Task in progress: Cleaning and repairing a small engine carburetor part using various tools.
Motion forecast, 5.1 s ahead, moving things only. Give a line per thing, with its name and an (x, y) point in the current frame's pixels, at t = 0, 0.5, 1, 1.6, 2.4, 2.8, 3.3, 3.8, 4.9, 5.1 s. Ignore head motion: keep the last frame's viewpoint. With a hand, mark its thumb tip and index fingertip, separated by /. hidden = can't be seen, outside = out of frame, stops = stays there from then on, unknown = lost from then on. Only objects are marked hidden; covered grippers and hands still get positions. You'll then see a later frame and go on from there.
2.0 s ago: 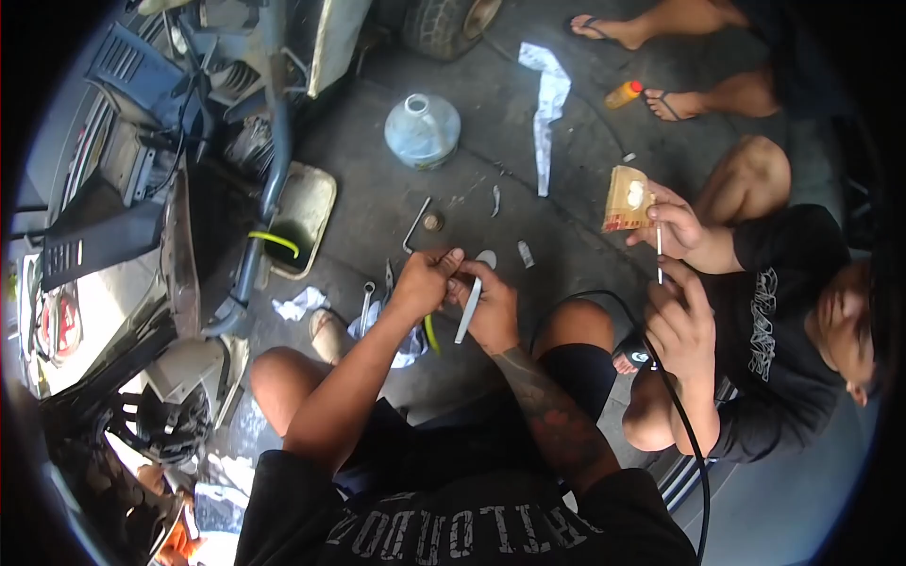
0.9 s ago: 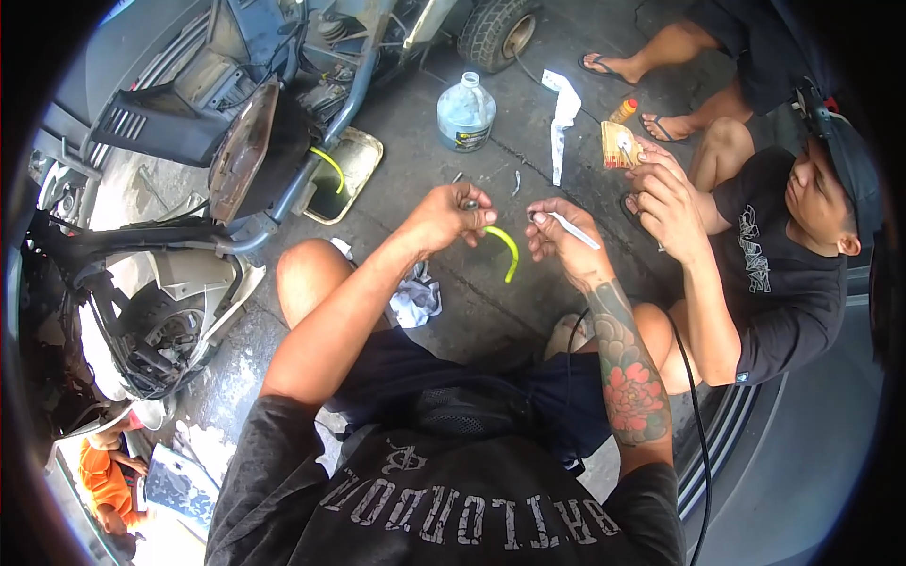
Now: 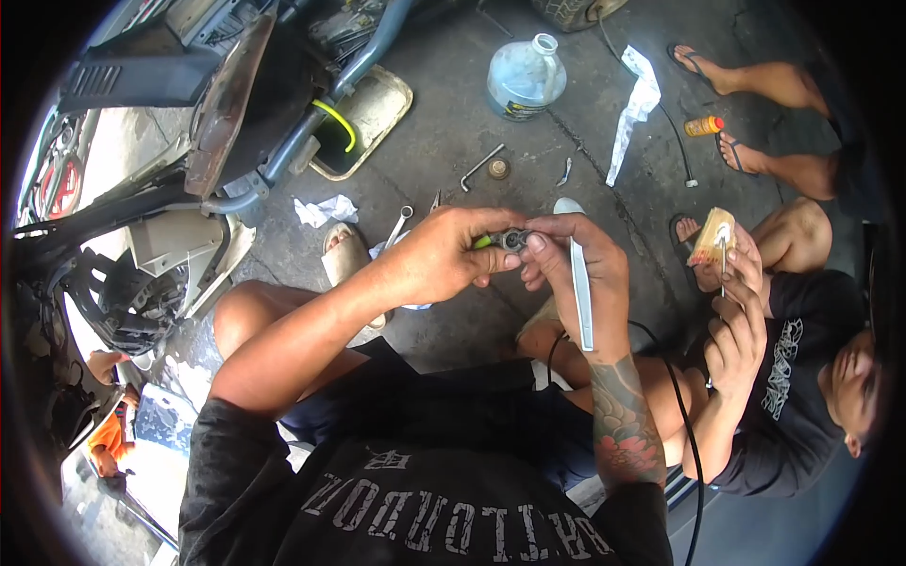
metal fuel valve with yellow hose: (503, 241) (507, 235) (514, 239) (503, 257) (520, 249) (522, 241) (495, 210) (492, 235) (422, 356) (430, 355)
white plastic spoon: (579, 283) (606, 283) (617, 291) (575, 289) (588, 286) (599, 288) (561, 392) (595, 368) (573, 316) (577, 309)
small round valve cap: (525, 239) (553, 236) (565, 238) (521, 252) (531, 250) hidden hidden hidden hidden hidden
left hand: (519, 260)/(528, 232) (529, 258)/(541, 235) (533, 253)/(547, 249) (520, 213)/(534, 243) (520, 258)/(542, 238) (539, 252)/(544, 242) (518, 210)/(530, 195) (516, 233)/(529, 213) (518, 318)/(492, 336) (522, 312)/(497, 332)
right hand: (534, 238)/(528, 227) (559, 240)/(557, 225) (576, 241)/(573, 226) (535, 252)/(539, 245) (552, 248)/(546, 243) (565, 259)/(552, 255) (546, 393)/(549, 388) (640, 359)/(554, 315) (564, 316)/(549, 306) (552, 308)/(544, 310)

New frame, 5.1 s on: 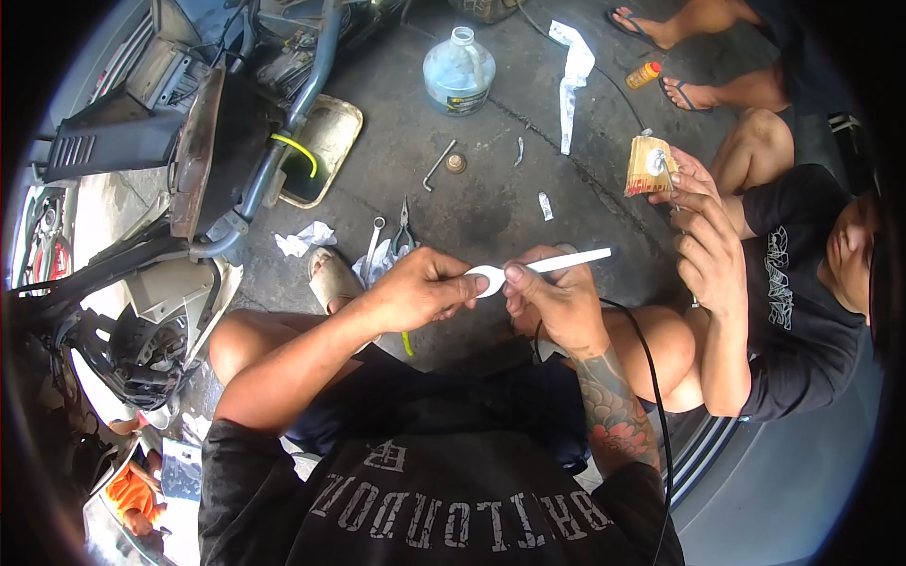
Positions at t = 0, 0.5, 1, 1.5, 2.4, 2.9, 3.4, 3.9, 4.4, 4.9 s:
metal fuel valve with yellow hose: (408, 342) (420, 371) (446, 321) (482, 249) (471, 220) (497, 199) (501, 193) (495, 184) (497, 182) (523, 200)
white plastic spoon: (538, 266) (514, 284) (565, 271) hidden hidden hidden (692, 489) (737, 427) (726, 365) (726, 302)
left hand: (485, 282)/(468, 309) (487, 300)/(474, 324) (455, 333)/(423, 330) (486, 253)/(511, 229) (500, 205)/(503, 197) (510, 179)/(514, 178) (515, 171)/(517, 174) (500, 170)/(503, 165) (504, 171)/(507, 161) (526, 185)/(541, 176)
right hand: (511, 268)/(506, 275) (503, 264)/(508, 261) (544, 261)/(505, 274) (592, 452)/(601, 441) (616, 445)/(613, 448) (637, 451)/(626, 458) (696, 447)/(685, 448) (720, 412)/(719, 405) (726, 375)/(732, 356) (737, 326)/(737, 298)

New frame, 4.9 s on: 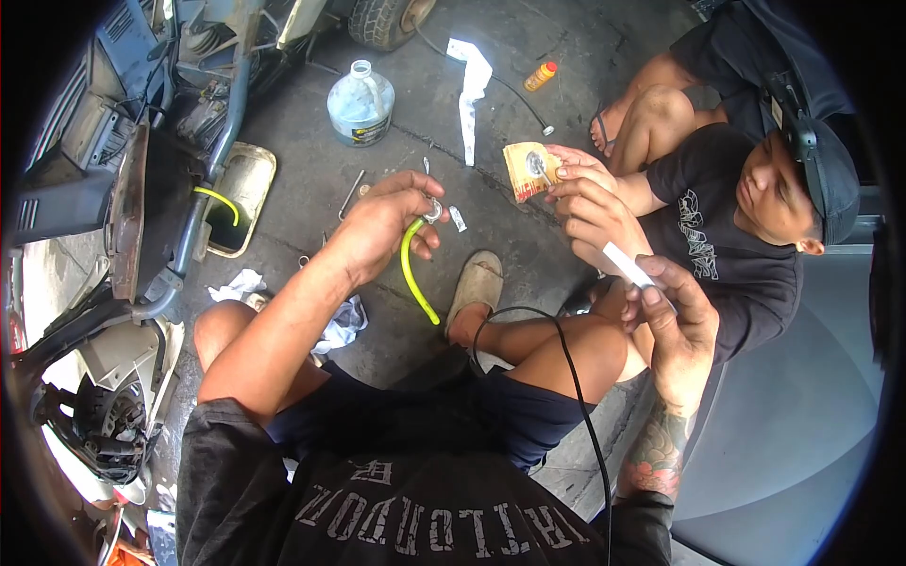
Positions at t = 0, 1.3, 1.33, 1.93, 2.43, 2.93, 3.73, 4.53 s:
white plastic spoon: (631, 269) (636, 290) (638, 289) (625, 295) (621, 300) (620, 299) stops
right hand: (647, 287)/(642, 263) (646, 297)/(650, 280) (645, 299)/(649, 282) (635, 302)/(638, 289) (628, 308)/(630, 292) (628, 305)/(630, 291) stops

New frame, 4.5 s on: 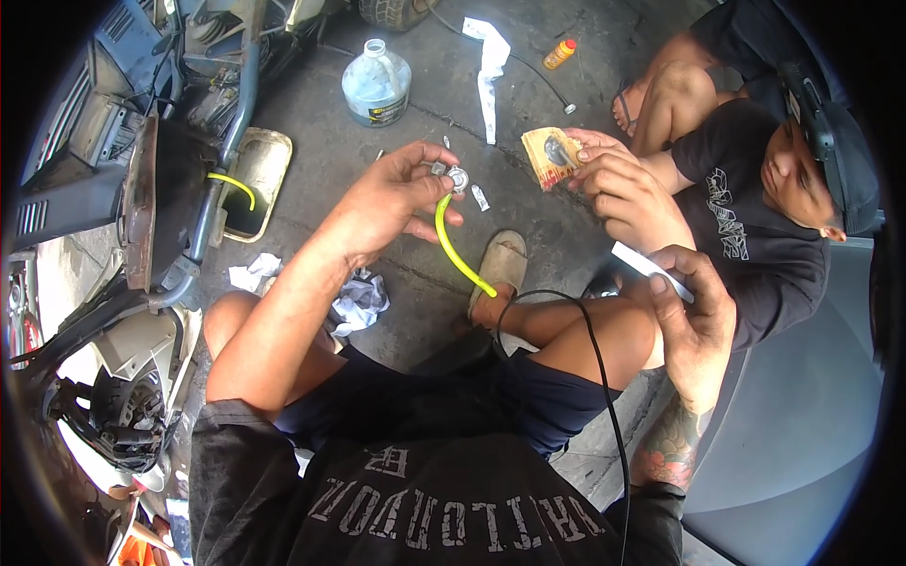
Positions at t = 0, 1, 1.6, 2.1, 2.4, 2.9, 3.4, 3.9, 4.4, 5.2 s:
metal fuel valve with yellow hose: (452, 187) (459, 185) (458, 184) (456, 187) (455, 189) (479, 218) (489, 214) (465, 173) (506, 172) (515, 141)
white plastic spoon: (651, 270) (641, 262) (639, 260) (631, 256) (634, 207) (580, 207) (566, 190) (572, 178) (657, 147) (664, 150)
left hand: (454, 175)/(458, 164) (458, 178)/(464, 161) (457, 179)/(464, 160) (463, 180)/(468, 167) (459, 183)/(461, 168) (485, 225)/(492, 193) (495, 223)/(502, 189) (473, 175)/(472, 157) (507, 178)/(510, 148) (518, 147)/(520, 116)
right hand: (658, 280)/(660, 263) (646, 271)/(650, 253) (644, 265)/(652, 245) (639, 261)/(642, 242) (648, 218)/(648, 204) (594, 212)/(595, 202) (576, 198)/(580, 188) (585, 186)/(581, 184) (675, 164)/(668, 152) (671, 159)/(664, 149)

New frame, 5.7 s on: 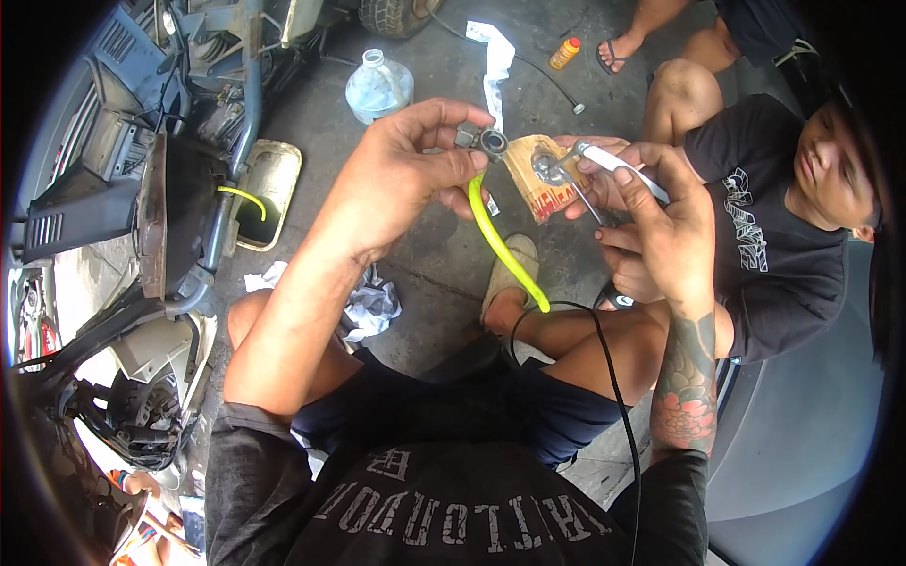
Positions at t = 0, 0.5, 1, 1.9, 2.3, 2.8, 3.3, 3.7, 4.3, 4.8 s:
metal fuel valve with yellow hose: (486, 150) (517, 153) (546, 155) (558, 171) (565, 170) (569, 180) (563, 184) (556, 191) stops
white plastic spoon: (617, 167) (683, 121) (673, 130) (633, 181) (613, 179) (626, 187) (612, 187) (625, 189) (612, 202) (626, 216)
left hand: (486, 156)/(489, 122) (514, 162)/(518, 132) (542, 163)/(547, 130) (550, 178)/(562, 140) (554, 176)/(572, 141) (559, 188)/(577, 145) (553, 197)/(574, 149) (551, 202)/(568, 148) stops
right hand: (623, 169)/(617, 164) (702, 139)/(698, 122) (696, 146)/(689, 120) (637, 193)/(642, 173) (631, 204)/(646, 195) (635, 217)/(651, 209) (626, 216)/(647, 208) (629, 220)/(652, 204) (615, 227)/(638, 214) (625, 242)/(649, 223)

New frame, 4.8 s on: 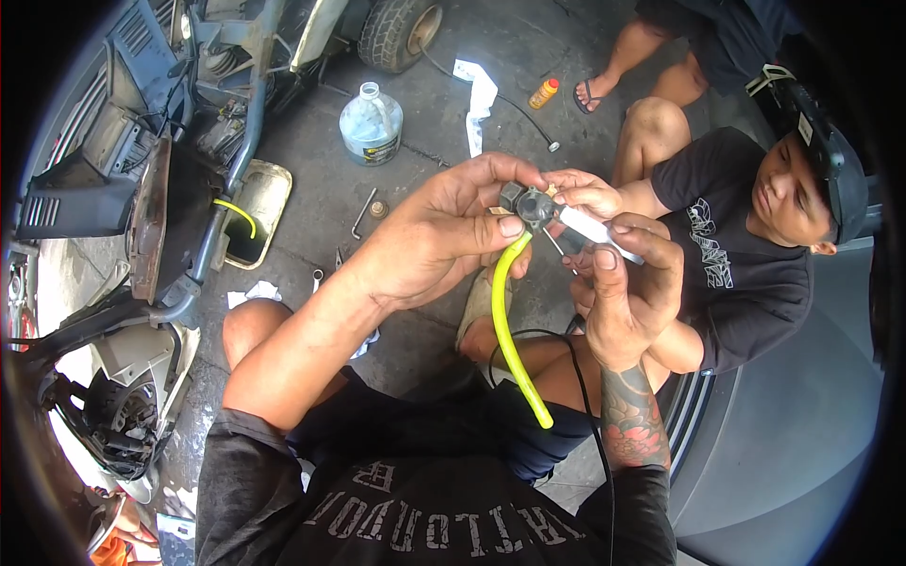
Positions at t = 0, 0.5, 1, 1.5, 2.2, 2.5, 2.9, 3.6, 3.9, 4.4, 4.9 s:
metal fuel valve with yellow hose: (531, 214) (527, 212) (530, 223) (532, 233) (475, 187) (467, 186) (460, 187) (469, 195) (511, 206) (518, 215) (528, 219)
white plastic spoon: (592, 231) (578, 230) (599, 225) (587, 224) (586, 211) (573, 208) (541, 205) (562, 188) (590, 182) (561, 210) (579, 206)
left hand: (528, 220)/(546, 180) (525, 224)/(539, 185) (526, 233)/(538, 189) (527, 241)/(540, 193) (471, 199)/(481, 148) (460, 195)/(466, 155) (453, 195)/(461, 160) (464, 202)/(471, 167) (505, 213)/(512, 179) (520, 226)/(532, 194) (524, 228)/(533, 193)
right hand: (591, 252)/(611, 236) (589, 252)/(607, 232) (603, 243)/(613, 226) (601, 239)/(609, 223) (608, 217)/(610, 212) (588, 196)/(589, 200) (553, 192)/(555, 200) (575, 176)/(564, 190) (614, 173)/(601, 180) (583, 213)/(580, 202) (595, 219)/(601, 203)

